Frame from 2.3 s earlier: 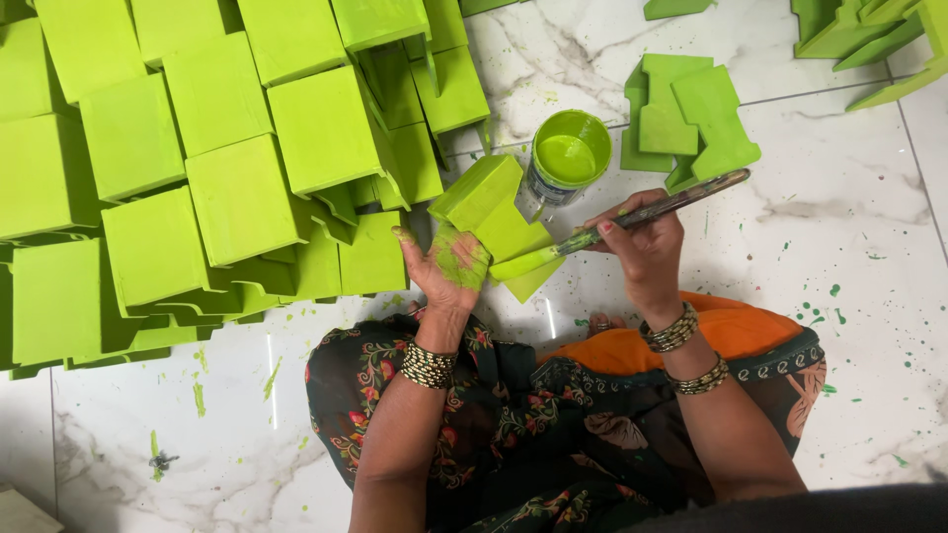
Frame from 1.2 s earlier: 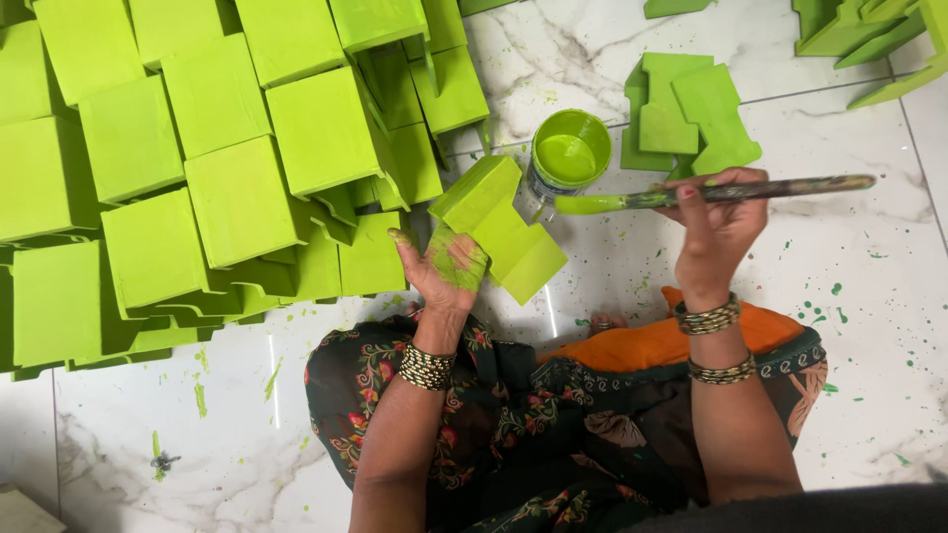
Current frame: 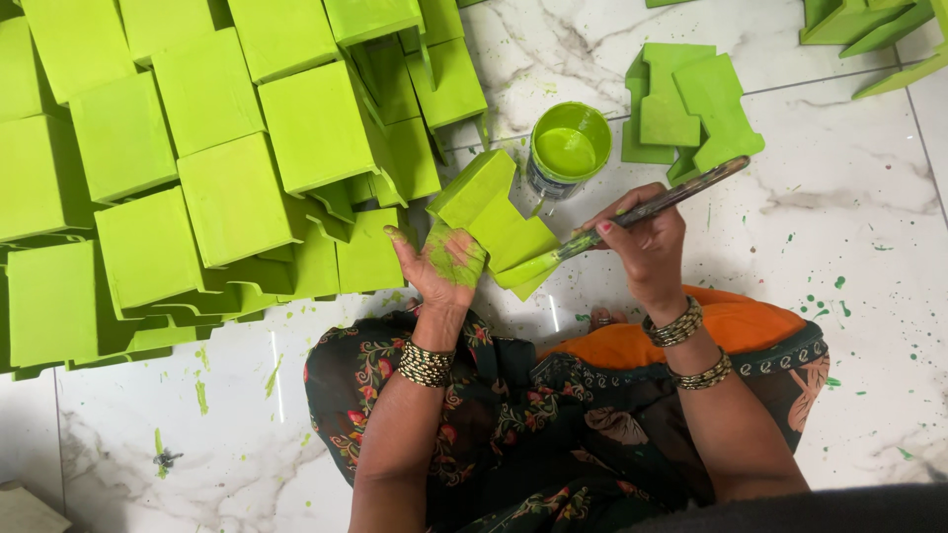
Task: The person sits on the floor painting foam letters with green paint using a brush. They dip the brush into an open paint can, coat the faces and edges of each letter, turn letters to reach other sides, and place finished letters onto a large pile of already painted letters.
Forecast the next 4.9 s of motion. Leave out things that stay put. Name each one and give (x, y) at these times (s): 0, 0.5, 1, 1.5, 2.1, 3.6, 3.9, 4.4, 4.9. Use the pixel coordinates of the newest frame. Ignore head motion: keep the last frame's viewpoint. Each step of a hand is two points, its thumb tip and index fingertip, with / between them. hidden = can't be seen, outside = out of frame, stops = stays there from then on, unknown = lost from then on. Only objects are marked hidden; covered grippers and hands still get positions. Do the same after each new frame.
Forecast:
long-handled paintbrush: (622, 221) (723, 187) (666, 207) (732, 200) (673, 271) (713, 276) (708, 274) (736, 288) (735, 317)
left hand: (384, 230)/(453, 196) (381, 227)/(450, 198) (389, 232)/(454, 202) (387, 216)/(467, 189) (396, 223)/(465, 197) (387, 217)/(474, 200) (387, 216)/(467, 189) (390, 223)/(465, 195) (382, 218)/(458, 187)
right hand: (603, 222)/(621, 210) (698, 181)/(723, 175) (642, 208)/(661, 197) (747, 196)/(768, 186) (650, 274)/(683, 252) (681, 269)/(716, 271) (680, 268)/(718, 264) (710, 279)/(745, 276) (701, 304)/(734, 308)

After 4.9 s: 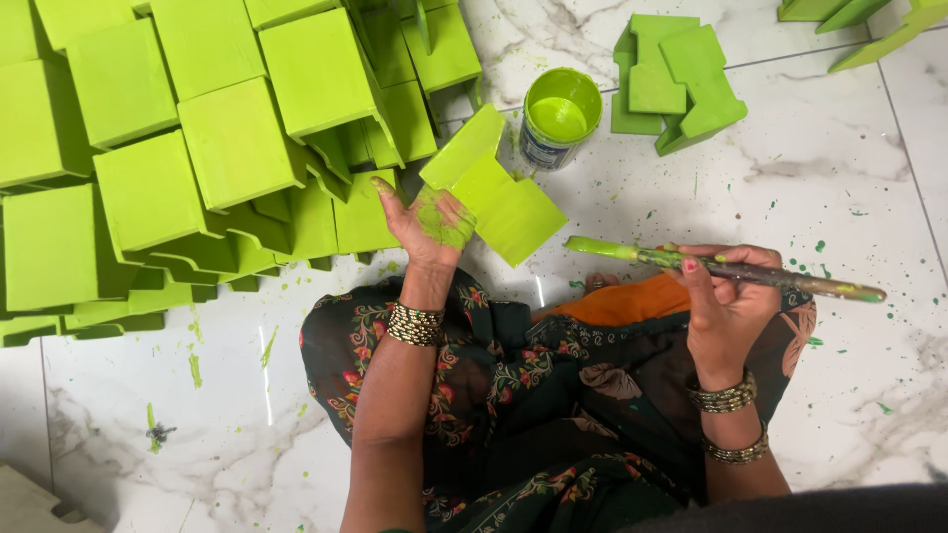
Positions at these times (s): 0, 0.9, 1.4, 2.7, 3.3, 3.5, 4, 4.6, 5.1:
long-handled paintbrush: (723, 268) (640, 340) (641, 352) (618, 325) (588, 312) (602, 313) (609, 311) (599, 320) (654, 277)
lime green notched foam letter: (490, 187) (493, 165) (495, 159) (483, 144) (496, 149) (493, 146) (492, 148) (496, 153) (512, 167)
left hand: (377, 188)/(452, 160) (419, 212)/(483, 173) (427, 228)/(484, 162) (420, 218)/(464, 162) (429, 225)/(483, 166) (428, 224)/(479, 167) (432, 227)/(481, 171) (434, 237)/(490, 171) (412, 234)/(482, 186)
right hand: (690, 257)/(722, 260) (603, 326)/(647, 333) (606, 340)/(646, 350) (594, 309)/(624, 323) (567, 317)/(601, 323) (575, 297)/(605, 308) (579, 297)/(616, 309) (576, 310)/(607, 318) (630, 262)/(660, 266)

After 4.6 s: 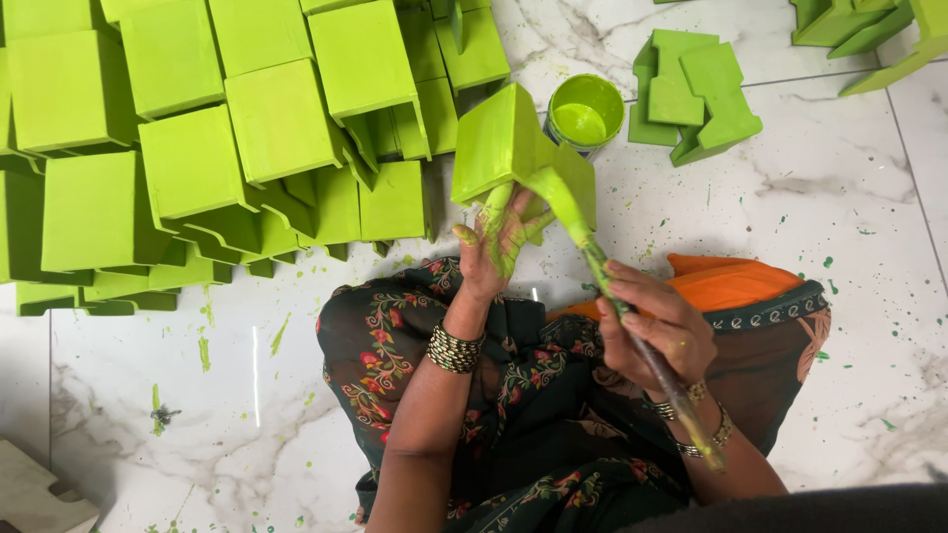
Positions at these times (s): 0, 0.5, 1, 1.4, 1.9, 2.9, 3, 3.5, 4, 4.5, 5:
long-handled paintbrush: (624, 314) (677, 275) (653, 276) (678, 293) (681, 300) (654, 308) (674, 316) (660, 301) (679, 280) (704, 262) (716, 311)
lime green notched foam letter: (521, 151) (534, 168) (533, 176) (531, 179) (533, 179) (527, 191) (526, 191) (526, 203) (524, 202) (522, 204) (515, 202)
left hand: (457, 230)/(513, 170) (432, 228)/(502, 186) (432, 223)/(508, 180) (425, 220)/(496, 183) (429, 221)/(500, 192) (432, 226)/(492, 198) (430, 226)/(488, 199) (431, 229)/(490, 204) (425, 229)/(486, 201) (415, 225)/(481, 197) (392, 214)/(474, 179)
right hand: (600, 304)/(631, 312) (653, 260)/(683, 265) (627, 271)/(667, 268) (655, 280)/(698, 283) (656, 282)/(697, 285) (623, 291)/(654, 294) (644, 292)/(675, 298) (631, 281)/(660, 287) (656, 265)/(683, 268) (685, 254)/(716, 258) (694, 297)/(723, 300)

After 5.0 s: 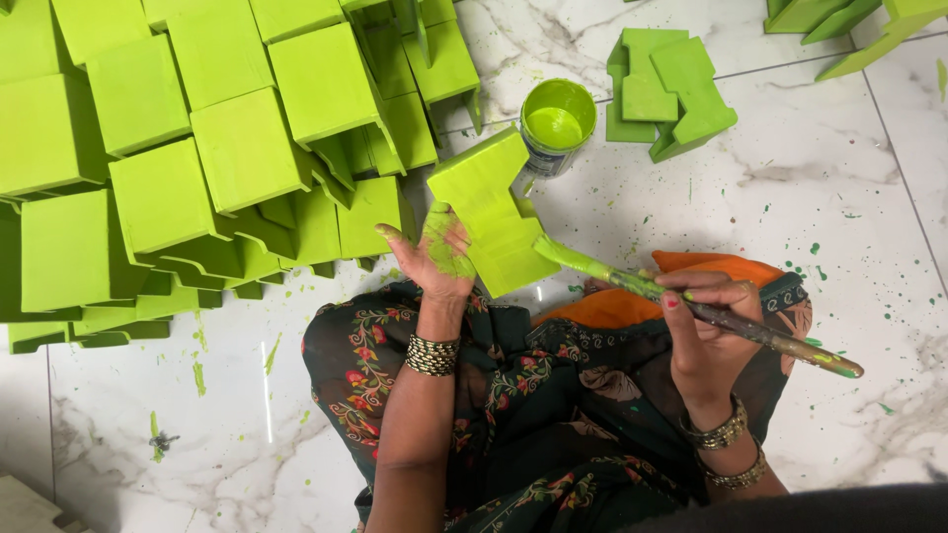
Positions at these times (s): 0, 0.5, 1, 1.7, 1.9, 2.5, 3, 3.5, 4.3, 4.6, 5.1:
long-handled paintbrush: (693, 306) (726, 294) (666, 274) (673, 324) (634, 309) (706, 299) (763, 9) (673, 75) (618, 150) (680, 113) (618, 153)
lime green notched foam letter: (493, 209) (491, 216) (512, 208) (502, 194) (502, 193) (493, 199) (495, 168) (490, 184) (503, 208) stops
left hand: (372, 229)/(451, 189) (384, 223)/(452, 190) (416, 219)/(477, 192) (399, 217)/(462, 190) (400, 221)/(462, 195) (384, 204)/(459, 180) (389, 183)/(470, 154) (406, 205)/(469, 182) (442, 236)/(478, 211) (435, 235)/(474, 209) (433, 232)/(476, 207)
right hand: (671, 294)/(699, 295) (699, 281)/(726, 283) (646, 268)/(662, 262) (641, 314)/(659, 307) (603, 303)/(621, 296) (695, 301)/(710, 282) (787, 31)/outside (662, 81)/(671, 64) (573, 180)/(591, 155) (636, 126)/(659, 114) (573, 175)/(591, 157)

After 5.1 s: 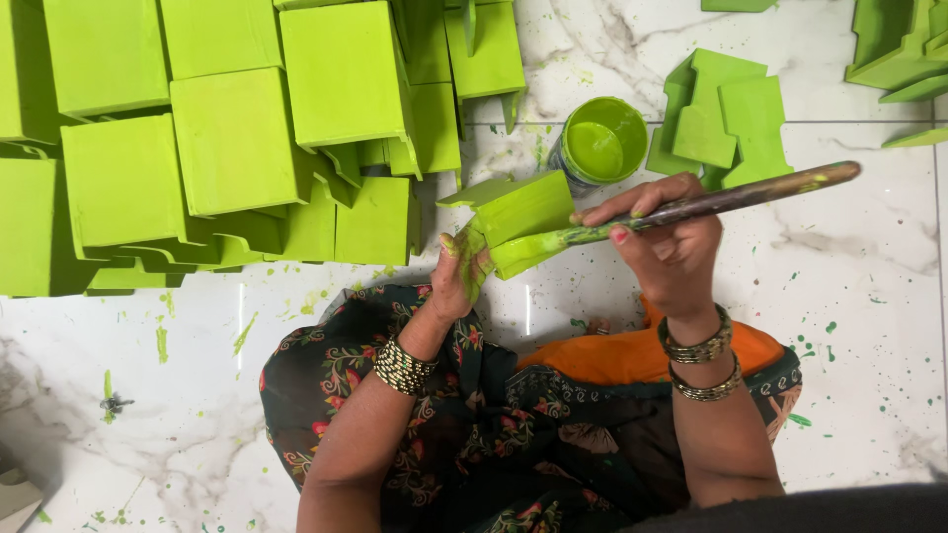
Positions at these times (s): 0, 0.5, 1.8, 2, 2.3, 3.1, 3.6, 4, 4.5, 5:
long-handled paintbrush: (674, 216) (777, 181) (773, 183) (786, 191) (714, 196) (741, 140) (644, 144) (660, 157) (675, 151) (690, 145)
lime green notched foam letter: (520, 219) (525, 220) (528, 222) (523, 219) (522, 223) (504, 234) (510, 236) (511, 240) (527, 254) (529, 251)
left hand: (442, 236)/(493, 212) (442, 232)/(493, 208) (448, 236)/(500, 211) (444, 237)/(496, 209) (447, 241)/(496, 215) (410, 213)/(490, 213) (423, 215)/(492, 213) (435, 213)/(505, 220) (456, 219)/(517, 232) (457, 222)/(516, 232)
right hand: (616, 227)/(642, 213) (726, 168)/(761, 162) (706, 170)/(736, 170) (723, 175)/(753, 179) (657, 191)/(690, 186) (693, 132)/(720, 127) (622, 152)/(631, 136) (622, 166)/(630, 155) (633, 156)/(646, 136) (641, 151)/(661, 130)

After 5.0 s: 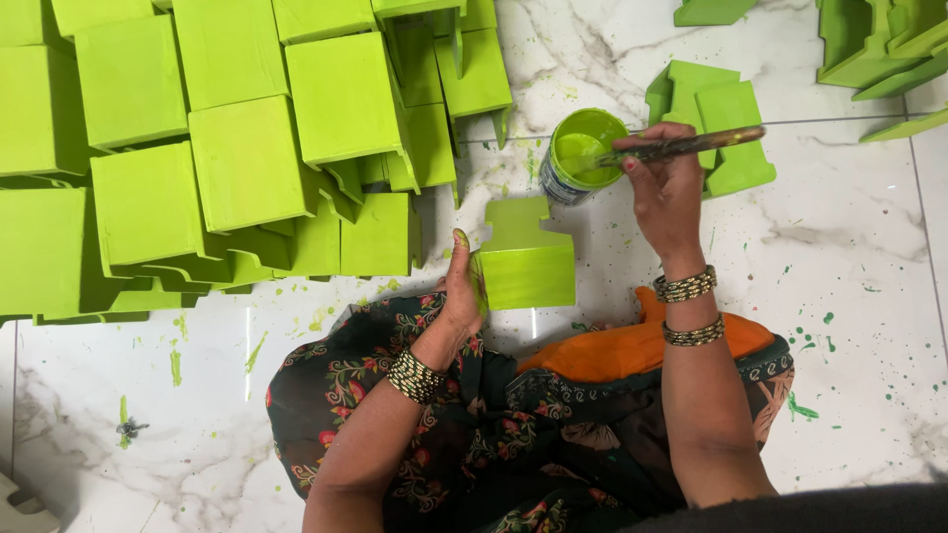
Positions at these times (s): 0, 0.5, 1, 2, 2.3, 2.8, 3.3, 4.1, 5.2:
long-handled paintbrush: (670, 148) (694, 141) (682, 147) (709, 175) (681, 183) (757, 161) (695, 178) (702, 177) (791, 161)
lime green notched foam letter: (526, 259) (533, 247) (517, 216) stops
left hand: (455, 234)/(513, 242) (459, 242)/(512, 237) (486, 281)/(507, 241) (477, 276)/(507, 242) (480, 281)/(511, 244) stops
right hand: (624, 156)/(641, 135) (651, 145)/(675, 123) (635, 157)/(651, 138) (673, 190)/(696, 163) (646, 194)/(672, 174) (706, 169)/(732, 160) (652, 191)/(678, 172) (660, 187)/(687, 170) (724, 158)/(753, 160)

